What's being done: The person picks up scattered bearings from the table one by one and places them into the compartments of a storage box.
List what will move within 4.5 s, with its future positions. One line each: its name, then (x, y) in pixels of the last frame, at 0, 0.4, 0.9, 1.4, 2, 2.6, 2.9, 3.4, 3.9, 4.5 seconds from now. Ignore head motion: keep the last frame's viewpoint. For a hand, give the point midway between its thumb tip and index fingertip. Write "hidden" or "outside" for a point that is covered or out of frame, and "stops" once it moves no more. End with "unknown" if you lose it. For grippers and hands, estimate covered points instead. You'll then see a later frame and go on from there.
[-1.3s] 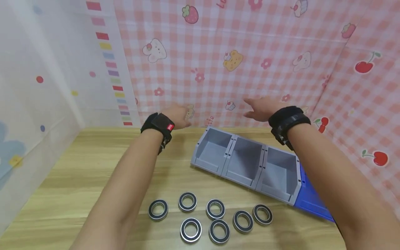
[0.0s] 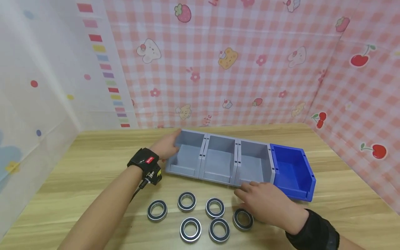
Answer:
gray and blue four-compartment storage box: (238, 162) (221, 164) (206, 165) (200, 165) stops
steel bearing with black seal: (261, 211) (261, 211) (261, 211) (261, 212) (260, 209) (257, 173) (251, 157) (249, 153) (245, 154) (242, 154)
left hand: (180, 137) (163, 140) (145, 147) (139, 148) (138, 148) stops
right hand: (236, 198) (238, 201) (245, 200) (251, 207) (250, 208) (246, 173) (242, 157) (241, 154) (238, 157) (238, 159)

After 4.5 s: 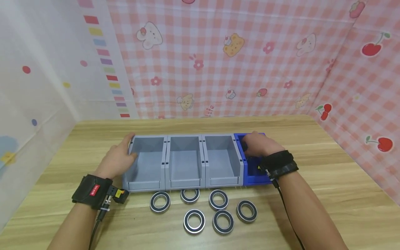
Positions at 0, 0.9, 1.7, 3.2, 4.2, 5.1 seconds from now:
steel bearing with black seal: (247, 211) (247, 211) (247, 211) (244, 210) (248, 203) (259, 176)
right hand: (241, 152) (242, 148) (243, 161) (236, 211) (238, 205) (246, 178)

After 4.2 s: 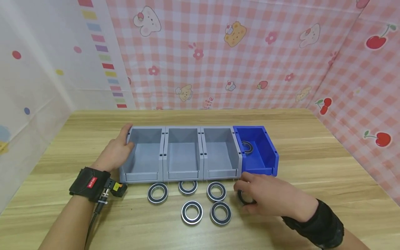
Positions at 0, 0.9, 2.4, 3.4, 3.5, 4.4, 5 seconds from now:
steel bearing with black seal: (246, 196) (257, 170) (252, 155) (249, 155) (249, 155) (248, 158) (249, 159)
right hand: (236, 198) (245, 172) (243, 156) stops

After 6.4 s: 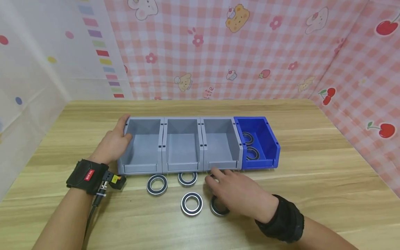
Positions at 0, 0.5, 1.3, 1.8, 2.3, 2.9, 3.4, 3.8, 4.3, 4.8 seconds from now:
steel bearing with black seal: (215, 182) (214, 181) (212, 185) (210, 188) (211, 188) (215, 170) (218, 158) (216, 151) (212, 142) (211, 138)
right hand: (212, 185) (209, 184) (206, 187) (207, 189) (208, 187) (210, 171) (210, 161) (210, 152) (207, 144) (207, 142)

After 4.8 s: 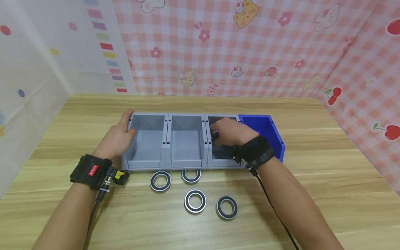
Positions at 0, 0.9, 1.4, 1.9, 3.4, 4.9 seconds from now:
right hand: (211, 140) (214, 135) (213, 132) (214, 133) (214, 195) (219, 208)

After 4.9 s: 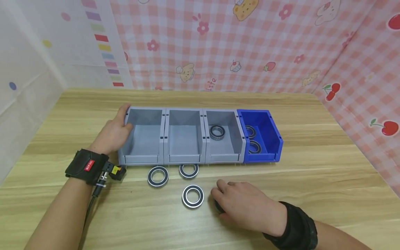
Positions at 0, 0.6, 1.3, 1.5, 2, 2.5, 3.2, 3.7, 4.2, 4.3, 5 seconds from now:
steel bearing with black seal: (221, 204) (220, 193) (221, 152) (220, 146) (215, 139) (214, 140) (214, 143) (214, 144) (220, 146) stops
right hand: (217, 203) (216, 191) (213, 154) (213, 148) (211, 141) (213, 143) (212, 144) (213, 144) (215, 141) (222, 139) (238, 135)

